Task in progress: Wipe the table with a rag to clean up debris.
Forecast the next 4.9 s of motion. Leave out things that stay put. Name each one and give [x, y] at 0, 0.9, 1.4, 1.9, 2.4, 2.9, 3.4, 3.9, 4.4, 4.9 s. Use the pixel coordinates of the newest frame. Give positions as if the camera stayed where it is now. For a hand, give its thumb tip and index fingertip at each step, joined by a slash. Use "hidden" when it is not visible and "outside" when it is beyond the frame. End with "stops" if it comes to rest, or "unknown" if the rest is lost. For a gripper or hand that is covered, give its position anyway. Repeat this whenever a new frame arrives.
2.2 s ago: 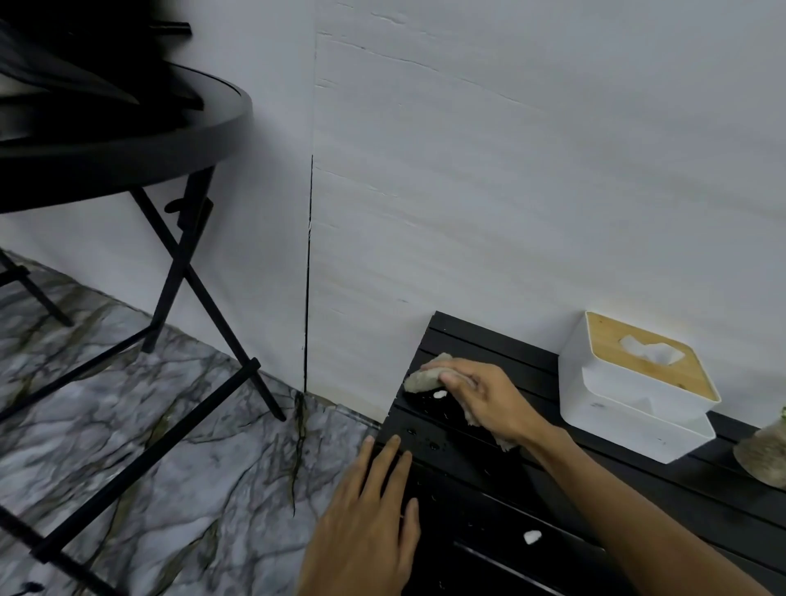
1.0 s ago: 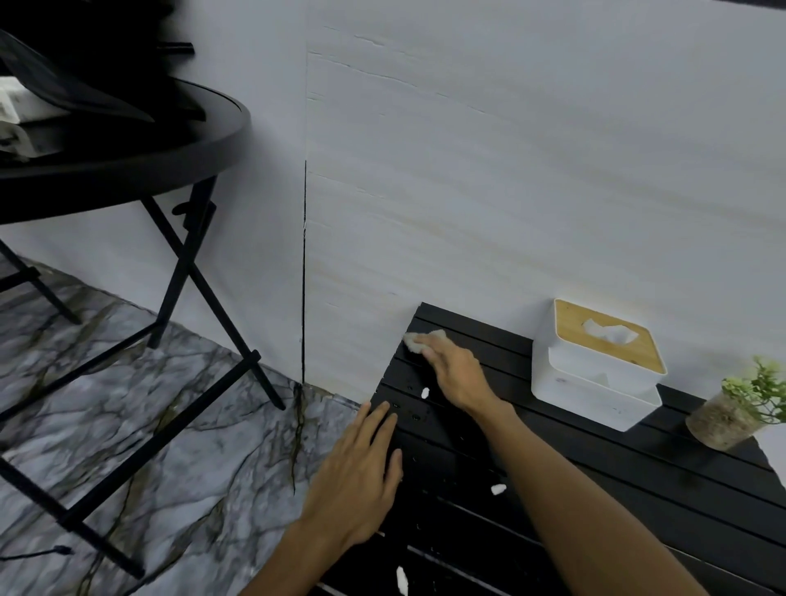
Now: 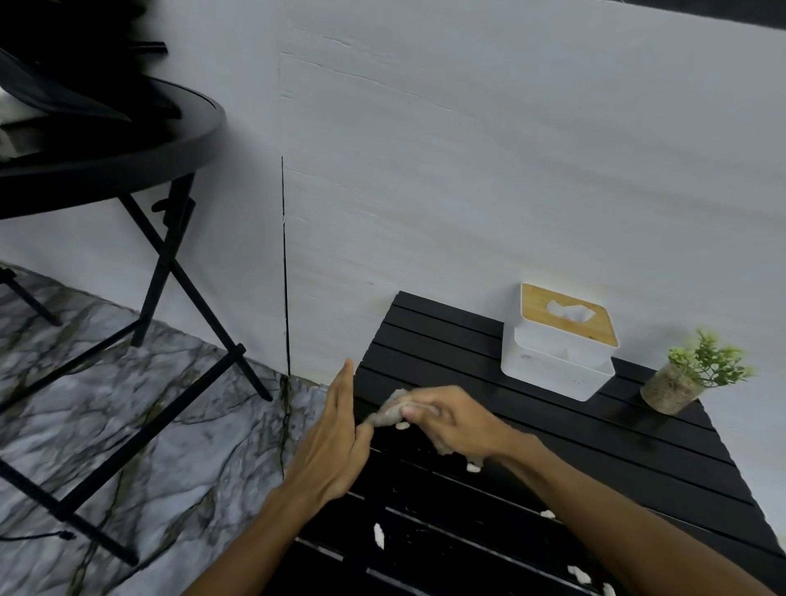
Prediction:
grey rag: [395, 410] [376, 403] [394, 407] [431, 393] [416, 373] [408, 363] [372, 439] [403, 395] [414, 460] [478, 443]
left hand: [366, 421]/[349, 359] [367, 434]/[347, 362] [368, 406]/[367, 401] [413, 344]/[410, 341] [407, 347]/[407, 321] [344, 389]/[359, 369] [318, 448]/[313, 395] [322, 453]/[318, 402] [324, 463]/[324, 404] [358, 477]/[373, 439]
right hand: [408, 408]/[390, 418] [379, 416]/[372, 377] [414, 436]/[422, 423] [465, 383]/[465, 386] [432, 401]/[418, 375] [394, 375]/[390, 349] [366, 457]/[347, 438] [392, 412]/[401, 372] [430, 468]/[412, 459] [478, 469]/[469, 430]

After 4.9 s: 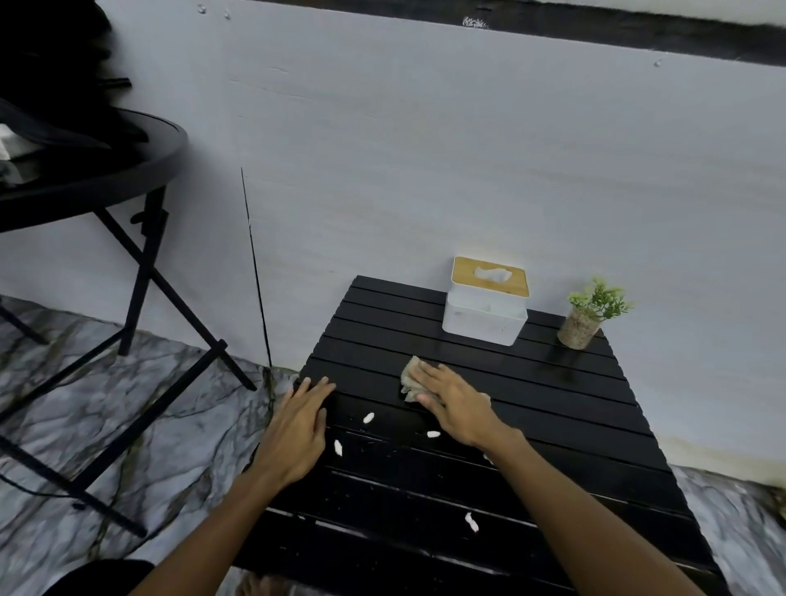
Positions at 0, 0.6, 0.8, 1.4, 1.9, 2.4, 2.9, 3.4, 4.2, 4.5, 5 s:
grey rag: [418, 380] [502, 386] [491, 394] [532, 415] [442, 429] [393, 428] [415, 376] [352, 438] [343, 370] [327, 383] [282, 407]
small white debris piece: [338, 447] [338, 447] [338, 447] [338, 447] [338, 447] [338, 447] [338, 447] [335, 468] stops
small white debris piece: [432, 434] [432, 434] [432, 434] [432, 434] [432, 434] [409, 453] [418, 477] stops
cluster of white debris pieces: [491, 461] [491, 461] [491, 461] [491, 461] [461, 489] [468, 505] stops
left hand: [321, 411]/[332, 383] [322, 413]/[332, 386] [322, 414]/[330, 386] [323, 415]/[331, 389] [323, 413]/[332, 386] [321, 413]/[330, 385] [321, 412]/[327, 381] [295, 433]/[317, 378] [298, 424]/[311, 372] [297, 413]/[308, 373] [244, 402]/[261, 373]
right hand: [418, 398]/[412, 372] [497, 385]/[489, 370] [489, 413]/[488, 391] [526, 414]/[524, 401] [448, 433]/[435, 415] [399, 442]/[386, 430] [408, 378]/[399, 375] [352, 450]/[339, 445] [341, 370]/[343, 356] [335, 371]/[332, 368] [298, 411]/[279, 405]

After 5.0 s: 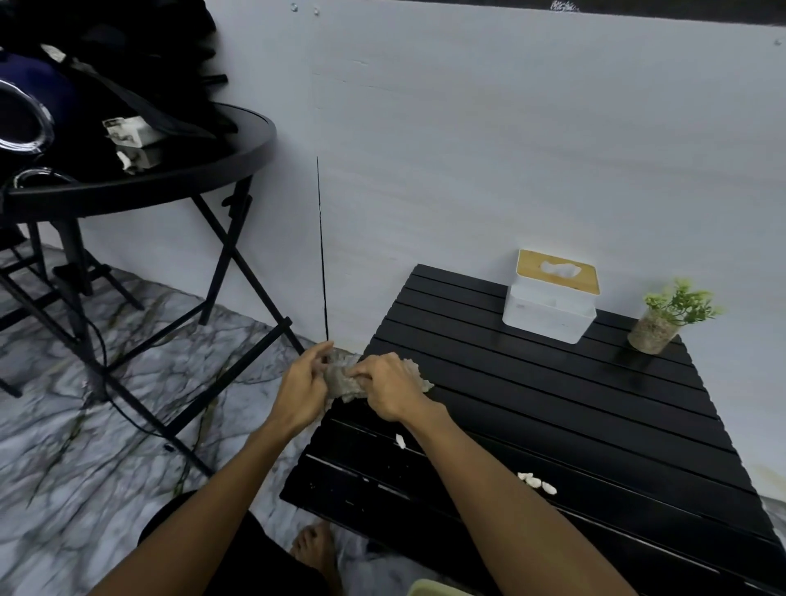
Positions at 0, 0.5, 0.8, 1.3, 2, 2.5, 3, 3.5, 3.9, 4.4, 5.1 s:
grey rag: [348, 380] [337, 423] [319, 442] [326, 461] [341, 490] [347, 497] [331, 477] [331, 492] [355, 446] [415, 518] [406, 421]
left hand: [316, 371]/[331, 347] [340, 373]/[349, 386] [342, 367]/[352, 383] [347, 396]/[354, 389] [348, 399]/[353, 386] [347, 398]/[353, 383] [342, 389]/[349, 373] [337, 375]/[347, 371] [332, 372]/[344, 371] [345, 377]/[353, 371] [365, 414]/[376, 392]
right hand: [362, 385]/[345, 377] [348, 417]/[356, 400] [331, 437]/[337, 432] [340, 473]/[325, 456] [358, 493]/[347, 488] [347, 531]/[328, 472] [322, 492]/[331, 476] [340, 519]/[333, 492] [358, 461]/[352, 435] [426, 524]/[407, 503] [421, 434]/[411, 405]

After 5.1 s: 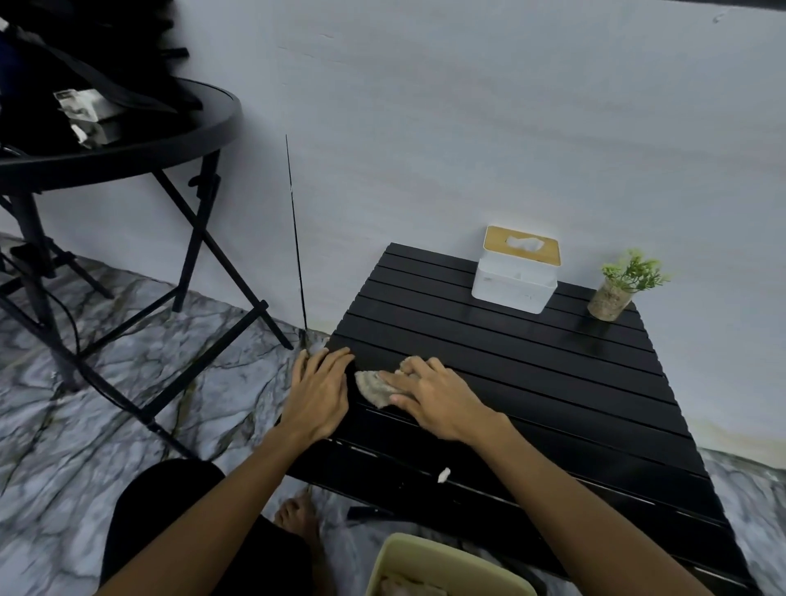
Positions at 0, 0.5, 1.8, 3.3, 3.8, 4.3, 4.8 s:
grey rag: [378, 387] [457, 375] [467, 399] [489, 479] [559, 439] [501, 491] [496, 477]
cluster of white debris pieces: [490, 443] [490, 443] [490, 443] [505, 539] [504, 539] [504, 539] [498, 536]
left hand: [339, 383]/[349, 363] [341, 383]/[352, 363] [375, 404]/[377, 384] [378, 416]/[378, 392] stops
right hand: [392, 398]/[383, 373] [455, 358]/[453, 360] [477, 401]/[468, 379] [501, 495]/[488, 463] [556, 455]/[558, 434] [517, 505]/[500, 472] [501, 503]/[494, 468]

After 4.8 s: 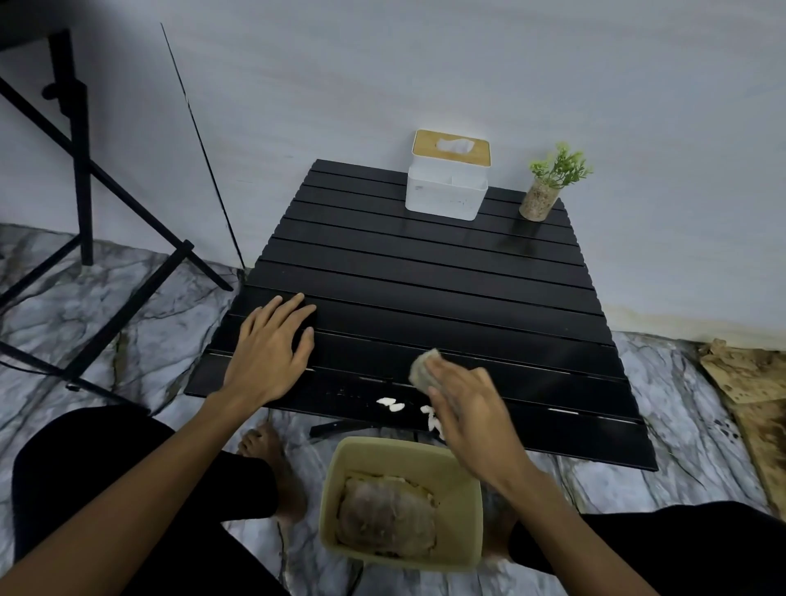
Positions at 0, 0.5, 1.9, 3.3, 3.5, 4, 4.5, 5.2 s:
grey rag: [427, 371] [433, 341] [355, 314] [220, 326] [218, 372] [356, 361] [576, 384] [616, 409]
left hand: [310, 334]/[310, 312] [308, 333]/[310, 311] [268, 330]/[274, 310] [197, 290]/[217, 282] [195, 286]/[235, 288] [279, 308]/[279, 291] [362, 320]/[354, 296] [391, 334]/[381, 303]
right hand: [433, 392]/[426, 363] [441, 350]/[434, 330] [355, 341]/[347, 316] [232, 349]/[216, 346] [214, 385]/[194, 379] [363, 381]/[352, 360] [593, 396]/[598, 394] [579, 388]/[589, 366]

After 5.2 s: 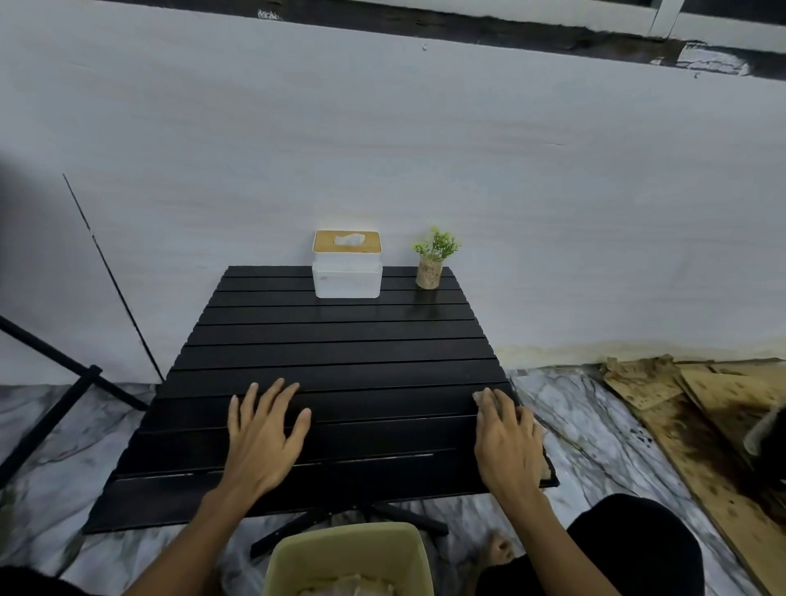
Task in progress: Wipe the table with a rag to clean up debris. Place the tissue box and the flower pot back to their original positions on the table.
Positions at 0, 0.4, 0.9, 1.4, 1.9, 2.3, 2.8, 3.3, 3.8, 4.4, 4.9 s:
grey rag: [516, 436] [529, 458] hidden hidden hidden hidden hidden hidden hidden hidden hidden
white tissue box with wooden lid: [348, 263] [348, 263] [348, 263] [347, 258] [343, 250] [315, 225] [289, 242] [298, 259] stops
left hand: [304, 415]/[296, 388] [309, 419]/[302, 382] [332, 326]/[306, 273] [334, 291]/[323, 244] [332, 283]/[323, 245] [307, 271]/[291, 226] [275, 278]/[264, 238] [283, 287]/[276, 252] [285, 286]/[277, 249] [306, 288]/[294, 260] [358, 304]/[357, 297]
right hand: [486, 426]/[491, 404] [453, 407]/[470, 382] [365, 327]/[394, 269] [356, 296]/[372, 240] [351, 286]/[365, 246] [324, 275]/[336, 228] [295, 280]/[310, 241] [305, 291]/[319, 257] [305, 288]/[320, 255] [319, 280]/[343, 247] [404, 286]/[418, 278]

